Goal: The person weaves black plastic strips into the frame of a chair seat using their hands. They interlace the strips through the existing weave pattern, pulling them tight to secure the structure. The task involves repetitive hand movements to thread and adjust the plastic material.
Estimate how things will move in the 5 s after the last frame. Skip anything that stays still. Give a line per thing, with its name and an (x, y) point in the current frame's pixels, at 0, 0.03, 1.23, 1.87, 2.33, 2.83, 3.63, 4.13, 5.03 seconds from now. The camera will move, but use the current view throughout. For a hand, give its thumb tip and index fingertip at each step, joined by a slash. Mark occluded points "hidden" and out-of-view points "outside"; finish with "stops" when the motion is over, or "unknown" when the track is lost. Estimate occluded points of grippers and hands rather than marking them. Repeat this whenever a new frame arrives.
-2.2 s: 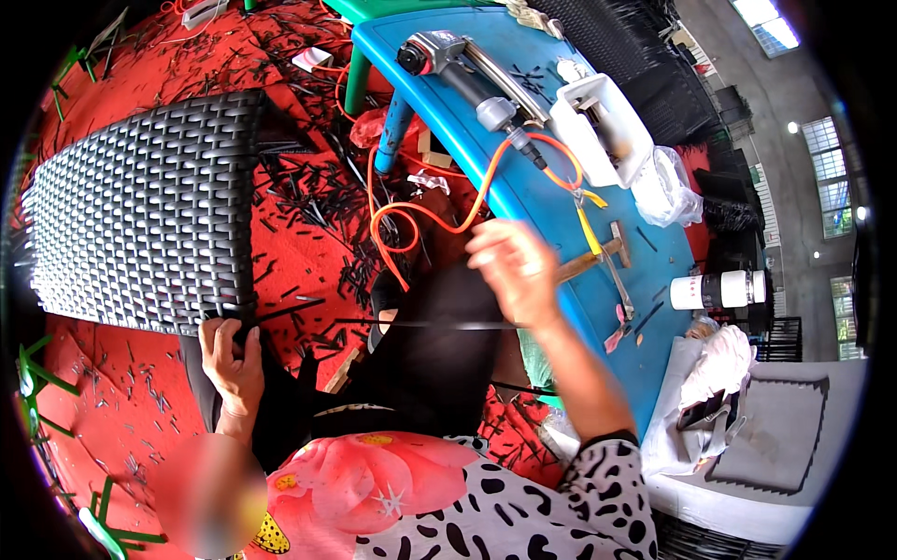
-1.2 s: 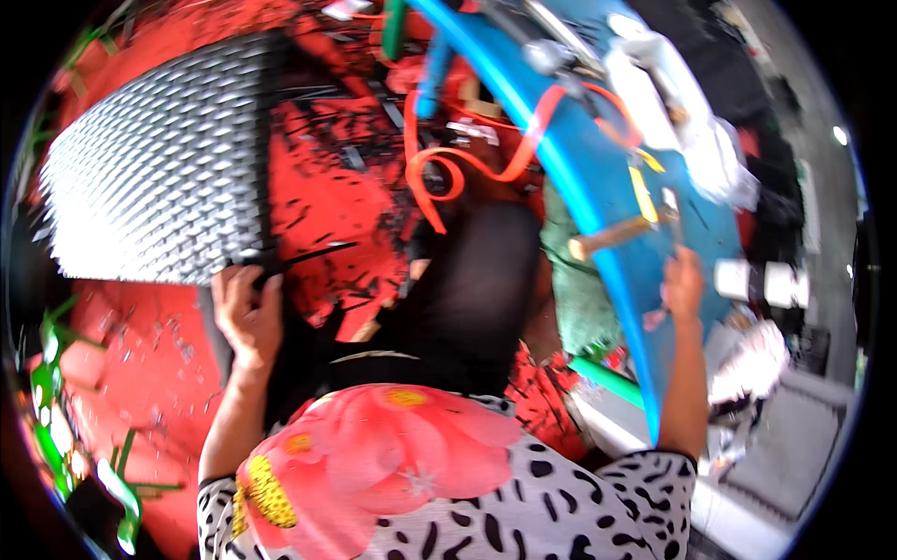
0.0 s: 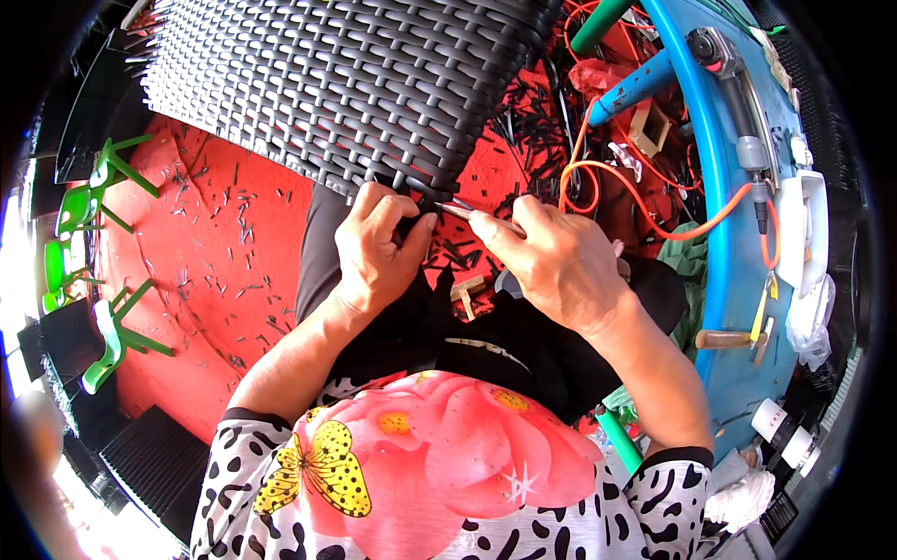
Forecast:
black woven chair seat frame: (336, 77) (338, 78) (337, 88) (350, 66) (379, 27) (392, 18) (387, 7) (377, 9) (361, 22)
slim metal weaving tool: (479, 218) (480, 219) (461, 206) (480, 239) (402, 206) (344, 201) (318, 189) (312, 206) (416, 187)
left hand: (422, 220)/(412, 213) (421, 219)/(412, 213) (416, 221)/(413, 195) (405, 219)/(398, 192) (391, 213)/(389, 189) (365, 218)/(365, 189) (353, 194)/(343, 188) (349, 195)/(339, 189) (368, 223)/(382, 194)
right hand: (506, 250)/(488, 218) (506, 248)/(488, 218) (513, 221)/(479, 208) (492, 252)/(490, 221) (427, 180)/(417, 192) (395, 198)/(389, 196) (385, 192)/(374, 193) (387, 208)/(364, 177) (418, 205)/(411, 195)

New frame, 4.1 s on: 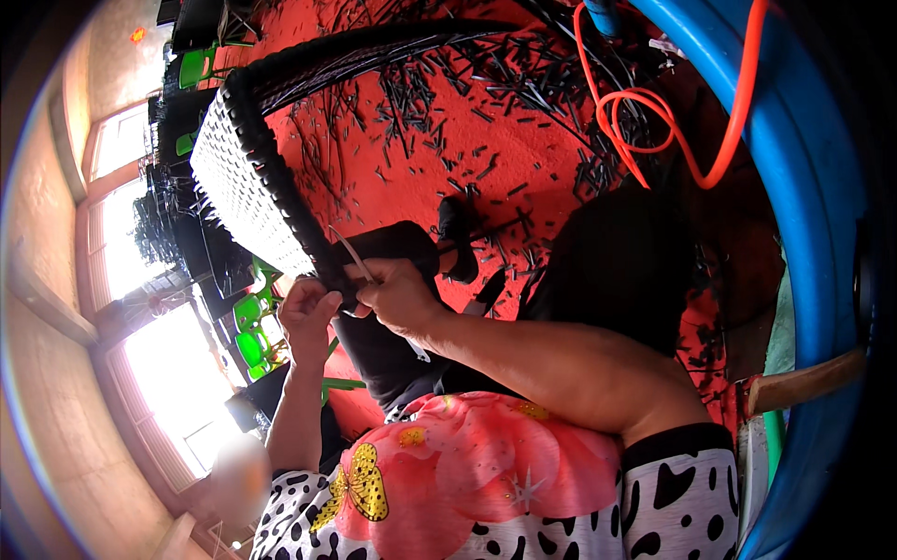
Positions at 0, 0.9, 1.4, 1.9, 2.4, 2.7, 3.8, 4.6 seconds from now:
black woven chair seat frame: (256, 179) (253, 200) (258, 223) (267, 230) (272, 238) (276, 234) (283, 254) (279, 253)
slim metal weaving tool: (370, 279) (393, 254) (404, 280) (376, 292) (372, 287) (381, 286) (362, 295) (368, 296)
black plastic strip: hidden (369, 294) (390, 295) hidden hidden hidden hidden hidden
left hand: (335, 293)/(325, 294) (353, 308)/(346, 288) (377, 309)/(352, 299) (380, 307)/(353, 304) (387, 309)/(352, 308) (392, 307)/(355, 306) (386, 303)/(351, 306) (385, 298)/(329, 274)
right hand: (360, 292)/(342, 274) (371, 285)/(370, 276) (410, 293)/(393, 268) (415, 308)/(374, 291) (397, 289)/(375, 278) (411, 291)/(376, 285) (391, 302)/(369, 291) (409, 306)/(364, 294)

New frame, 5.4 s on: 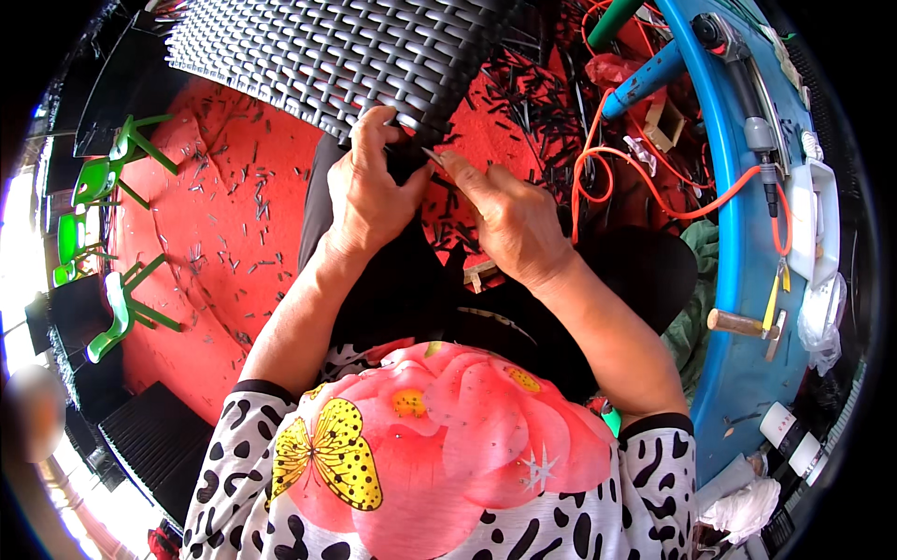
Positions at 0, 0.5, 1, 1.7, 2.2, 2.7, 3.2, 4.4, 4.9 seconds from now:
black woven chair seat frame: (343, 53) (336, 54) (336, 63) (350, 56) (357, 68) (362, 65) (361, 57) (352, 56) (351, 51)
slim metal weaving tool: (440, 161) (434, 154) (459, 154) (449, 163) (471, 185) (487, 167) (482, 155) (466, 143) (487, 158)
left hand: (422, 167)/(389, 109) (423, 164)/(384, 109) (424, 166)/(391, 114) (439, 181)/(417, 120) (432, 200)/(437, 110) (432, 185)/(433, 93) (438, 174)/(443, 84) (431, 161)/(426, 71) (444, 160)/(431, 82)
right hand: (488, 194)/(448, 155) (470, 187)/(448, 154) (475, 175)/(452, 144) (497, 187)/(478, 170) (506, 221)/(481, 186) (511, 195)/(487, 168) (521, 181)/(495, 157) (503, 168)/(480, 139) (483, 177)/(470, 148)

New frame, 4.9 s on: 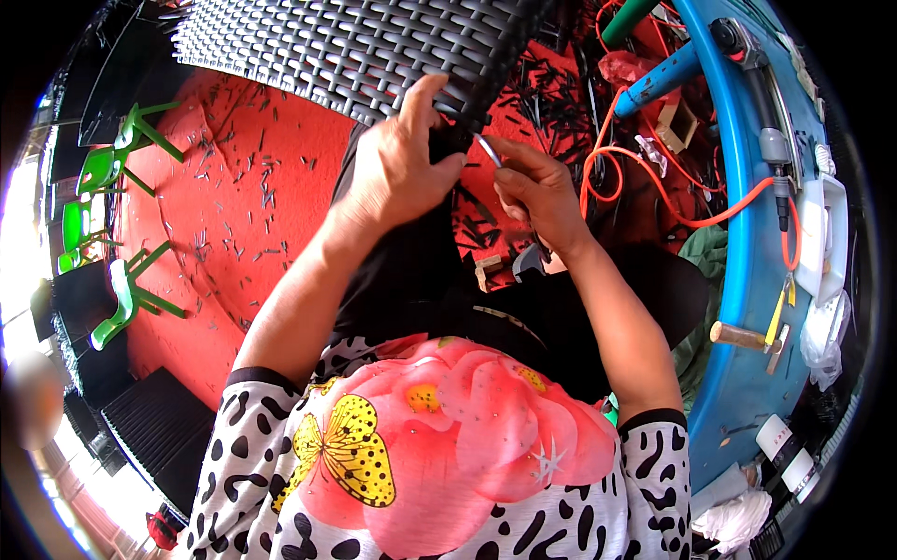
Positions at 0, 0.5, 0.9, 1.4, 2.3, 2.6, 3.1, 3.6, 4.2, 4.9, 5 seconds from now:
black woven chair seat frame: (357, 45) (364, 36) (360, 33) (363, 35) (365, 41) (366, 41) (367, 37) (376, 35) (370, 30) stops
slim metal weaving tool: (496, 158) (485, 172) (480, 166) (480, 163) (469, 158) (469, 160) (461, 174) (465, 162) (480, 168) stops
left hand: (452, 159)/(441, 78) (442, 167)/(414, 104) (435, 160)/(419, 100) (434, 157)/(420, 104) (419, 162)/(405, 95) (417, 160)/(405, 90) (425, 160)/(411, 91) (422, 160)/(414, 93) (428, 154)/(417, 102) stops
right hand: (492, 177)/(480, 146) (485, 185)/(484, 155) (491, 186)/(485, 155) (493, 184)/(488, 155) (495, 172)/(498, 175) (482, 170)/(486, 179) (465, 179)/(449, 189) (459, 164)/(451, 175) (472, 179)/(484, 182) stops

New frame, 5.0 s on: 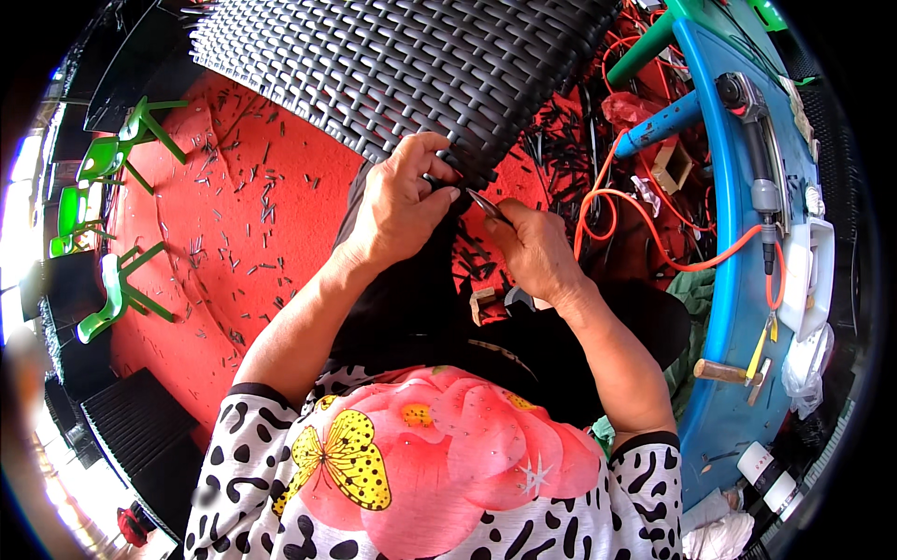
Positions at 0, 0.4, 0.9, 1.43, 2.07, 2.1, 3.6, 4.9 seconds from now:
black woven chair seat frame: (399, 67) (406, 74) (413, 73) (404, 71) (407, 67) (408, 67) (466, 64) (478, 67)
slim metal weaving tool: (492, 210) (479, 210) (494, 213) (522, 190) (516, 200) (515, 203) (571, 183) (563, 202)
black plastic strip: hidden hidden hidden (471, 198) (478, 195) (478, 196) (525, 178) (522, 229)
left hand: (447, 194)/(441, 148) (449, 196)/(440, 151) (451, 197)/(443, 152) (445, 208)/(449, 151) (430, 178)/(458, 158) (433, 176)/(460, 158) (485, 178)/(511, 150) (523, 180)/(541, 175)
right hand: (488, 223)/(499, 226) (464, 213)/(465, 196) (481, 218)/(477, 203) (480, 199)/(477, 195) (480, 197)/(489, 194) (481, 197)/(491, 193) (546, 176)/(536, 170) (544, 196)/(539, 197)

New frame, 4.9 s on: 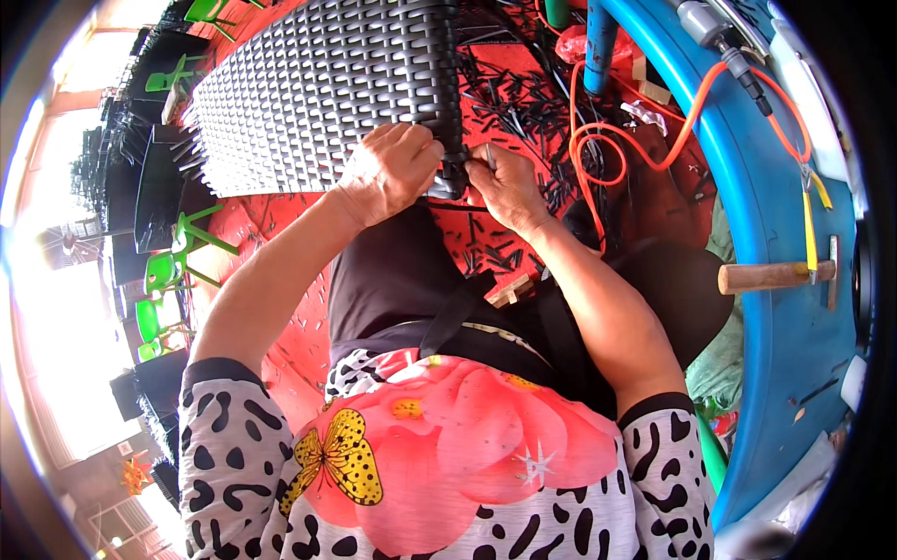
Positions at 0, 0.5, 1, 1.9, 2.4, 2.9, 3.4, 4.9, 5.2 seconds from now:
slim metal weaving tool: (492, 161) (492, 173) (495, 179) (499, 174) (486, 198) (484, 204) (490, 200) (493, 184) (494, 177)
black plastic strip: (455, 204) (452, 201) (467, 176) (449, 173) (451, 194) (455, 196) (464, 191) (446, 199) (443, 195)
left hand: (429, 162)/(435, 149) (420, 161)/(423, 158) (401, 162)/(403, 156) (416, 167)/(425, 157) (412, 185)/(424, 173) (398, 186)/(414, 154) (396, 185)/(416, 160) (410, 206)/(422, 182) (411, 200)/(418, 167)
right hand: (468, 165)/(466, 169) (461, 192)/(459, 182) (474, 185)/(476, 172) (459, 191)/(456, 167) (461, 209)/(460, 181) (463, 211)/(469, 190) (470, 201)/(472, 185) (452, 202)/(448, 189) (454, 197)/(451, 182)

